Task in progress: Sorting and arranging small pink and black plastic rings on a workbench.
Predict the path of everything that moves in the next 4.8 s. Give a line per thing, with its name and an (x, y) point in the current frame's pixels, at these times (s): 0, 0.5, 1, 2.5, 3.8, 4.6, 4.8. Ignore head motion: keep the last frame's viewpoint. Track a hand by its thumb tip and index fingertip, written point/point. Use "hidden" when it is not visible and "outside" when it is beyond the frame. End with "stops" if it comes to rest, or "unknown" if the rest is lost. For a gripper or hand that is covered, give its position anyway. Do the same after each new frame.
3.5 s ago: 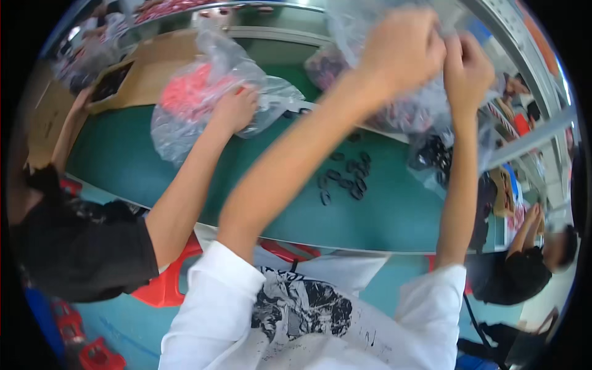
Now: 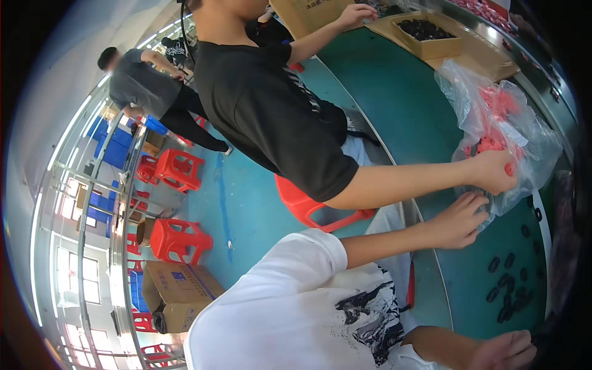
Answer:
handful of pink plastic rings: hidden hidden hidden hidden (495, 161) (520, 226) (509, 216)
left hand: (475, 234)/(483, 218) (470, 206)/(477, 191) (465, 201)/(472, 190) (509, 148)/(504, 142) (496, 163)/(486, 159) (519, 236)/(513, 226) (509, 226)/(505, 216)

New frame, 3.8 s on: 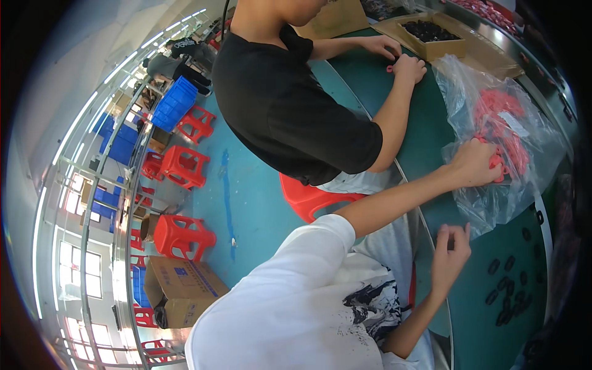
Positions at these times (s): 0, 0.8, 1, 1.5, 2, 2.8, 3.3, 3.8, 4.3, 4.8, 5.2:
handful of pink plastic rings: (496, 163) (519, 229) (509, 219) (505, 237) (463, 251) (511, 288) (513, 279) stops
cluster of black plastic rings: (511, 296) (511, 296) (511, 296) (511, 296) (509, 296) (511, 347) (519, 328) stops
pink plastic ring: hidden hidden hidden hidden hidden hidden hidden hidden hidden (515, 300) (525, 294)
left hand: (496, 165)/(487, 160) (519, 239)/(513, 229) (508, 229)/(505, 218) (513, 247)/(503, 242) (465, 260)/(469, 252) (502, 300)/(512, 287) (488, 171)/(493, 156) (501, 126)/(505, 120) (494, 114)/(498, 109) (502, 257)/(513, 251) (495, 260)/(508, 260)
right hand: (446, 228)/(445, 237) (444, 234)/(448, 227) (441, 230)/(445, 223) (447, 271)/(451, 272) (467, 249)/(486, 227) (522, 303)/(528, 294) (519, 303)/(529, 290) (519, 291)/(530, 278) (499, 296)/(523, 276) (501, 305)/(511, 292) (514, 297)/(525, 286)

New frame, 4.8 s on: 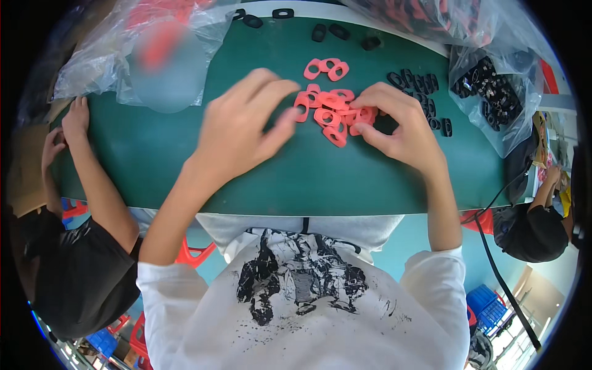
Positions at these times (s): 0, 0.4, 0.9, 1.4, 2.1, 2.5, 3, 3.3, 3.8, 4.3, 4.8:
pink plastic ring: (302, 105) (298, 104) (248, 74) (244, 85) (206, 141) (197, 138) (204, 138) (204, 132) (206, 126) stops
pink plastic ring: (366, 115) (370, 94) (265, 87) (275, 97) (249, 117) (235, 128) (239, 134) (235, 135) (203, 128) stops
left hand: (286, 109)/(288, 86) (291, 115)/(302, 94) (246, 77)/(250, 66) (247, 91)/(248, 80) (220, 142)/(206, 137) (209, 147)/(200, 134) (208, 138)/(209, 129) (212, 135)/(209, 123) (147, 136)/(134, 128) (101, 111)/(79, 118) (152, 136)/(141, 119)
right hand: (363, 126)/(356, 103) (367, 102)/(364, 79) (274, 97)/(263, 75) (285, 102)/(280, 86) (257, 125)/(251, 117) (254, 134)/(238, 116) (254, 143)/(244, 125) (251, 143)/(243, 126) (247, 151)/(241, 134) (254, 148)/(244, 136) (272, 135)/(260, 125)

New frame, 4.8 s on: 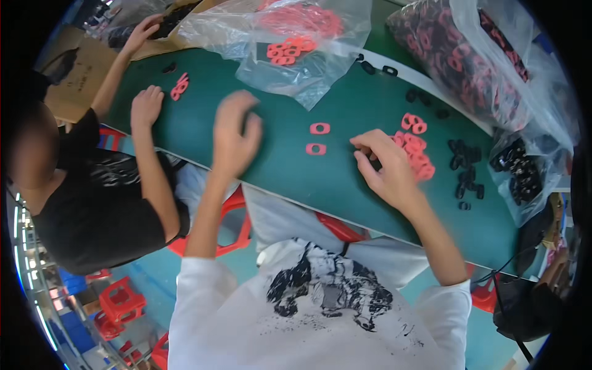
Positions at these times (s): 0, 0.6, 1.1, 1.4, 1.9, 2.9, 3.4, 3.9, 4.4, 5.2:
pink plastic ring: hidden hidden hidden hidden (314, 179) (312, 157) stops
pink plastic ring: hidden hidden hidden hidden (357, 179) (332, 175) (319, 173) stops
pink plastic ring: hidden hidden hidden hidden hidden hidden hidden (350, 187) (322, 196) (322, 195)
pink plastic ring: hidden hidden hidden hidden hidden hidden (402, 207) (376, 213) (351, 196) (345, 131)
left hand: (251, 118)/(249, 100) (313, 142)/(316, 112) (320, 154)/(328, 142) (390, 141)/(395, 133) (311, 187)/(304, 168) (359, 181)/(361, 173) (398, 177)/(404, 165) (347, 194)/(348, 184) (315, 206)/(318, 197) (335, 199)/(327, 155)
right hand: (360, 157)/(356, 146) (388, 146)/(391, 141) (386, 153)/(392, 145) (410, 146)/(414, 139) (361, 181)/(362, 160) (406, 166)/(410, 155) (395, 216)/(406, 198) (378, 221)/(388, 207) (352, 208)/(361, 192) (356, 139)/(362, 122)

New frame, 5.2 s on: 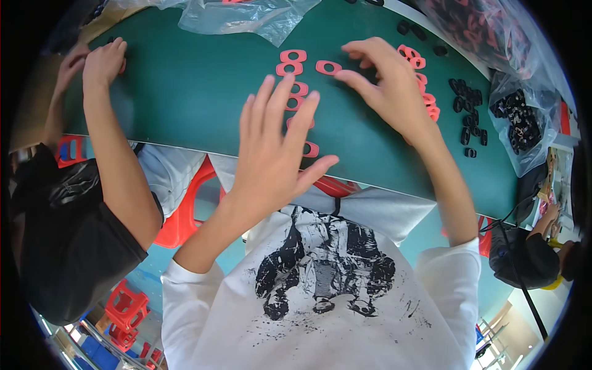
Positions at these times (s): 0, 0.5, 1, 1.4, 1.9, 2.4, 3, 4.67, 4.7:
pink plastic ring: (293, 56) (303, 50) hidden hidden hidden hidden (151, 33) stops
pink plastic ring: (328, 68) (325, 66) hidden hidden hidden hidden (291, 84) (280, 72) (280, 72)
left hand: (326, 152)/(312, 96) (309, 110)/(303, 51) (304, 110)/(299, 60) (259, 113)/(260, 65) (198, 96)/(213, 50) (153, 77)/(168, 36) (260, 144)/(253, 103) (271, 123)/(279, 99) (269, 122)/(276, 99)
right hand: (344, 76)/(350, 56) (352, 100)/(346, 70) (315, 104)/(306, 59) (308, 110)/(299, 65) (316, 126)/(309, 76) (316, 130)/(311, 78) (306, 97)/(298, 80) (383, 137)/(388, 122) (379, 136)/(382, 122)

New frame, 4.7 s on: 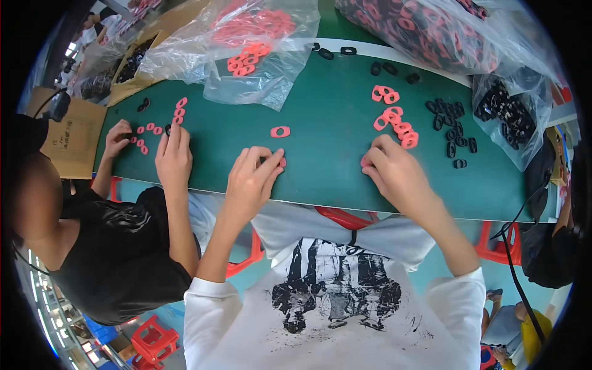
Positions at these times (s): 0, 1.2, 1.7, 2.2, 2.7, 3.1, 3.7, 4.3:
pink plastic ring: (281, 163) (280, 148) (280, 148) (280, 148) (280, 148) (280, 148) (280, 148) hidden
pink plastic ring: (366, 162) (298, 170) (285, 166) stops
pink plastic ring: hidden hidden (347, 158) (322, 178) (315, 182) (282, 183) (282, 173) (282, 173)
left hand: (281, 169)/(284, 151) (296, 178)/(295, 168) (283, 161)/(280, 144) (283, 185)/(277, 169) (316, 196)/(308, 179) (275, 189)/(276, 181) (266, 194)/(262, 183) (305, 188)/(293, 137)
right hand: (370, 168)/(370, 156) (394, 121)/(394, 110) (354, 168)/(349, 147) (313, 182)/(324, 172) (322, 184)/(321, 173) (375, 172)/(383, 162) (297, 199)/(300, 192) (415, 150)/(423, 140)

